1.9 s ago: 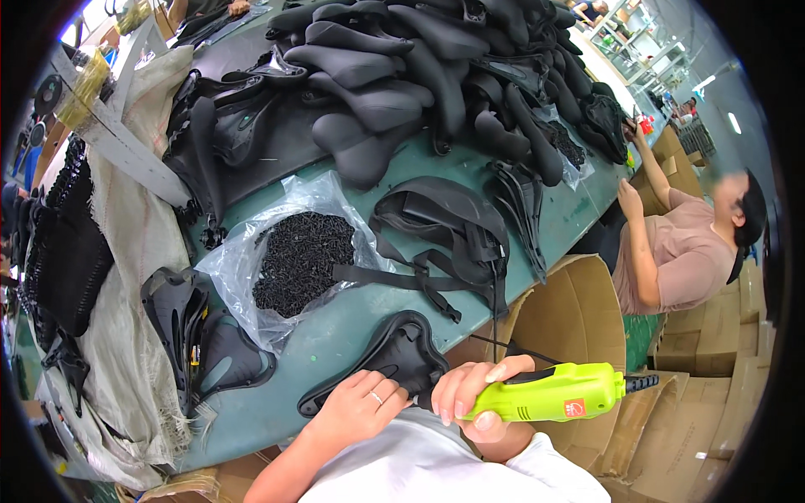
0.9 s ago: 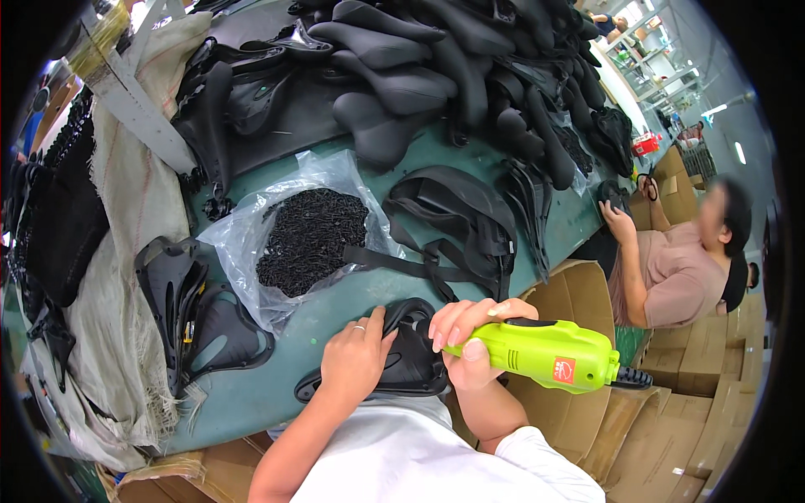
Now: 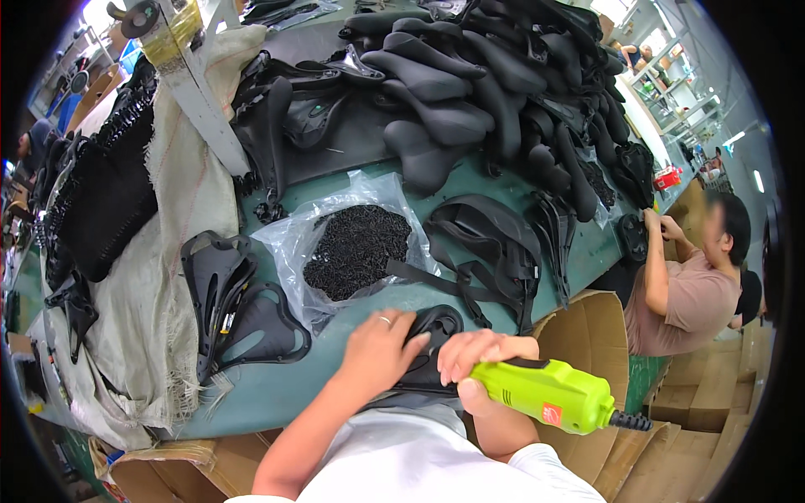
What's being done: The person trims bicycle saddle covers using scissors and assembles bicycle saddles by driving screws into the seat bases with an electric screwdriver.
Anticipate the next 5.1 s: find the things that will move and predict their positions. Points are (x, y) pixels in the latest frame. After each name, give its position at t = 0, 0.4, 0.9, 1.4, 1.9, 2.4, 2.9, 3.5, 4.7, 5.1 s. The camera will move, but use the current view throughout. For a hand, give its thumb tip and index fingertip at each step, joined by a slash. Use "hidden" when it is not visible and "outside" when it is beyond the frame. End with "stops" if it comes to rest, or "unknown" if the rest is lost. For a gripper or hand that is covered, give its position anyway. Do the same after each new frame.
lime green electric screwdriver: (531, 390) (534, 398) (521, 387) (501, 382) (493, 380) (459, 391) (471, 370) (475, 355) (461, 415) (545, 405)
black bicycle saddle with base frame: (421, 352) (410, 363) (412, 355) (407, 356) (407, 356) (407, 356) (407, 356) (411, 358) (420, 356) (430, 375)
left hand: (412, 328)/(401, 312) (337, 263)/(334, 265) (400, 380)/(392, 377) (372, 335)/(364, 327) (332, 265)/(330, 263) (331, 264)/(329, 261) (344, 266)/(338, 267) (396, 376)/(386, 375) (387, 393)/(380, 351) (379, 407)/(369, 377)
right hand: (448, 382)/(490, 350) (466, 400)/(498, 366) (451, 389)/(487, 360) (430, 383)/(466, 353) (426, 376)/(459, 348) (397, 379)/(421, 361) (406, 369)/(433, 346) (409, 384)/(428, 339) (404, 419)/(419, 398) (489, 442)/(495, 397)

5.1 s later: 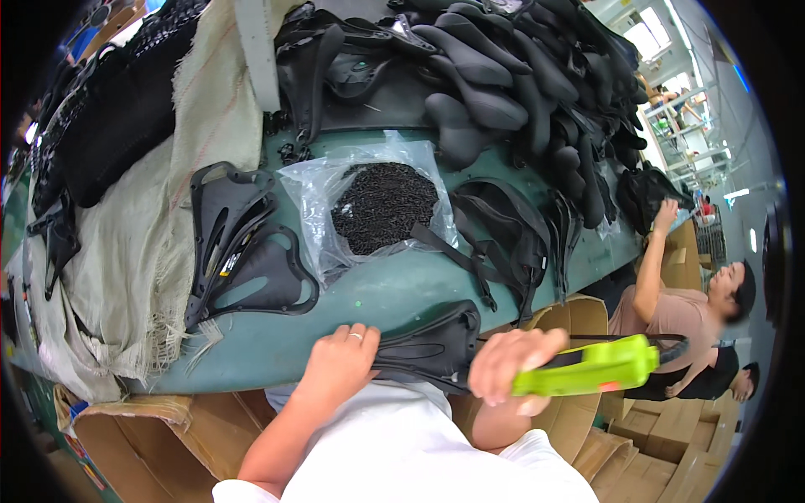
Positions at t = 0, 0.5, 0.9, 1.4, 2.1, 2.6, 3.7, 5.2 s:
lime green electric screwdriver: (572, 371) (523, 307) (516, 304) (531, 300) (495, 327) (492, 308) (501, 299) (462, 243)
black bicycle saddle with base frame: (425, 350) (374, 321) (361, 305) (85, 466) hidden hidden hidden hidden
black padded bicycle saddle: (309, 82) (309, 82) (309, 82) (309, 82) (309, 82) (309, 82) (309, 82) (330, 342)
left hand: (376, 375)/(371, 342) (318, 357)/(302, 325) (307, 346)/(286, 317) (173, 405)/(122, 342) (387, 227)/(384, 225) (396, 242)/(387, 237) (343, 134)/(325, 112) (377, 348)/(389, 349)
right hand: (513, 409)/(529, 360) (485, 290)/(513, 272) (477, 291)/(507, 269) (493, 288)/(520, 267) (458, 307)/(491, 294) (460, 292)/(489, 283) (468, 317)/(489, 285) (447, 278)/(474, 238)

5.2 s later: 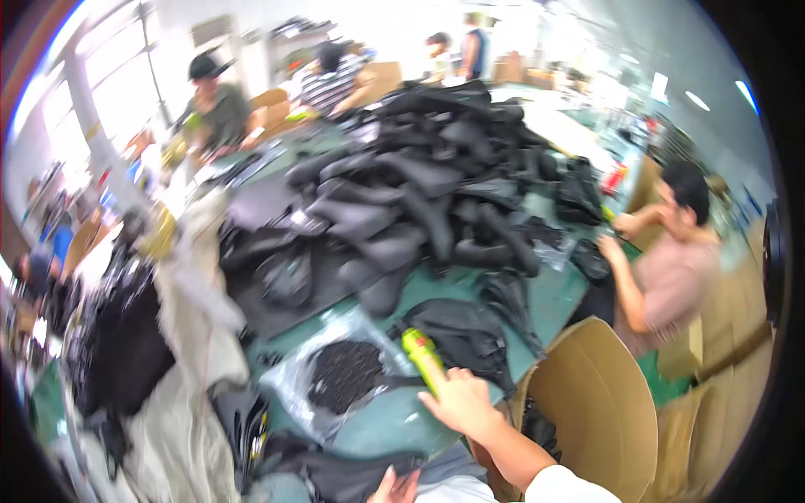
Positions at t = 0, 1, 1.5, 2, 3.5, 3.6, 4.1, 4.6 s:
black padded bicycle saddle: (352, 475) (366, 471) (385, 464) (382, 451) (350, 472) (351, 474) (351, 474) (342, 476)
black plastic saddle base frame: (287, 453) (300, 454) (242, 403) (213, 437) (225, 467) stops
stack of black plastic saddle frames: (239, 425) (239, 425) (240, 413) (213, 444) (225, 470) stops
black-handled scissors: hidden hidden hidden (251, 419) (302, 456) (324, 466) (414, 440) (461, 448)
left hand: (392, 469)/(408, 465) (283, 475)/(270, 459) (233, 424)/(219, 424) (219, 459)/(211, 452) outside outside outside (382, 485)/(374, 460)
right hand: (426, 397)/(434, 357) (416, 472)/(394, 443) (435, 477)/(419, 440) (431, 469)/(421, 431) (386, 459)/(379, 441) (376, 460)/(369, 438) (422, 462)/(404, 415) (462, 452)/(445, 458)

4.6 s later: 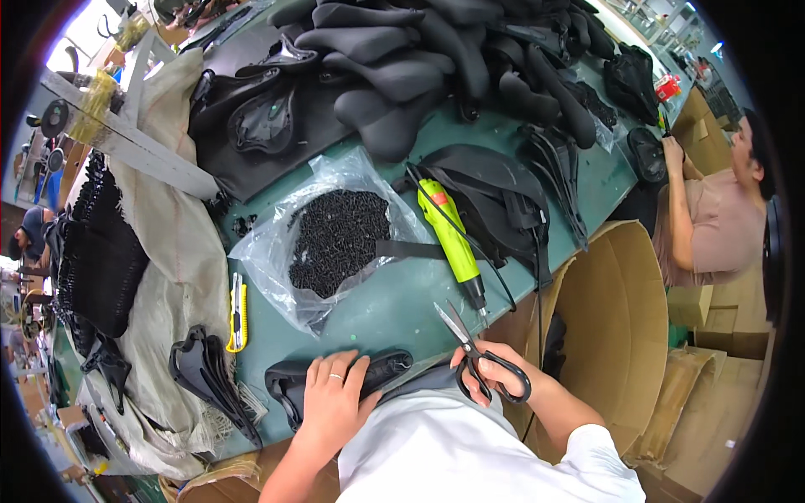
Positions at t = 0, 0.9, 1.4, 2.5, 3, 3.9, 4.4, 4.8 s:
black-handled scissors: (475, 355) (459, 392) (462, 383) (459, 388) (460, 364) (468, 395) (450, 396) (455, 395)
left hand: (377, 393)/(368, 362) (393, 368)/(399, 366) (391, 372)/(401, 367) (390, 371)/(393, 369) (391, 374)/(400, 372) (395, 366)/(394, 365) (389, 367)/(389, 366) (385, 367)/(384, 367)
right hand: (476, 362)/(455, 364) (455, 395)/(450, 416) (453, 377)/(457, 410) (447, 386)/(464, 412) (440, 375)/(481, 386) (463, 397)/(464, 420) (443, 393)/(448, 422) (445, 395)/(462, 419)

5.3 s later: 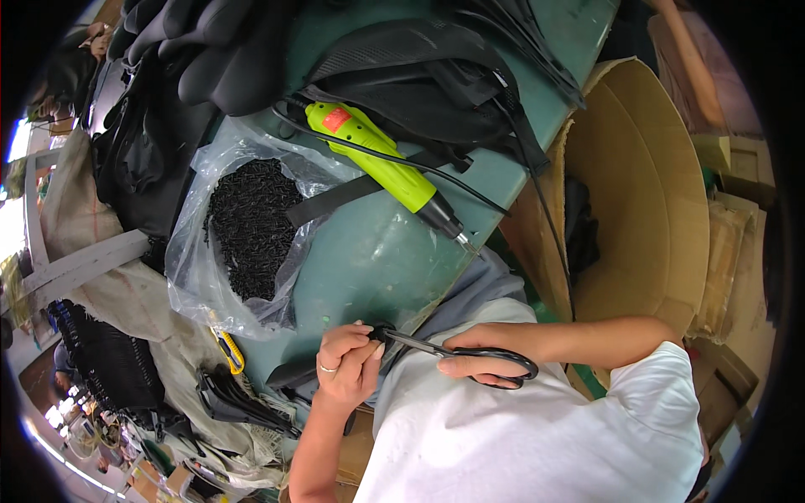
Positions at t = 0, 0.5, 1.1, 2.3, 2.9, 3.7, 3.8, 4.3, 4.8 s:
black-handled scissors: (455, 355) (462, 339) (468, 349) (462, 357) (451, 362) (448, 364) (445, 363) (450, 366) (460, 352)
left hand: (380, 343)/(375, 348) (395, 342)/(389, 343) (392, 342)/(388, 343) (372, 338)/(369, 343) (365, 330)/(362, 330) (361, 328)/(359, 332) (361, 328)/(359, 333) (361, 328)/(359, 331) (371, 338)/(367, 341)
right hand: (441, 369)/(474, 379) (450, 354)/(480, 362) (458, 358)/(475, 375) (448, 361)/(469, 387) (437, 357)/(449, 393) (439, 354)/(445, 393) (436, 354)/(443, 394) (440, 360)/(453, 392) (450, 363)/(468, 380)

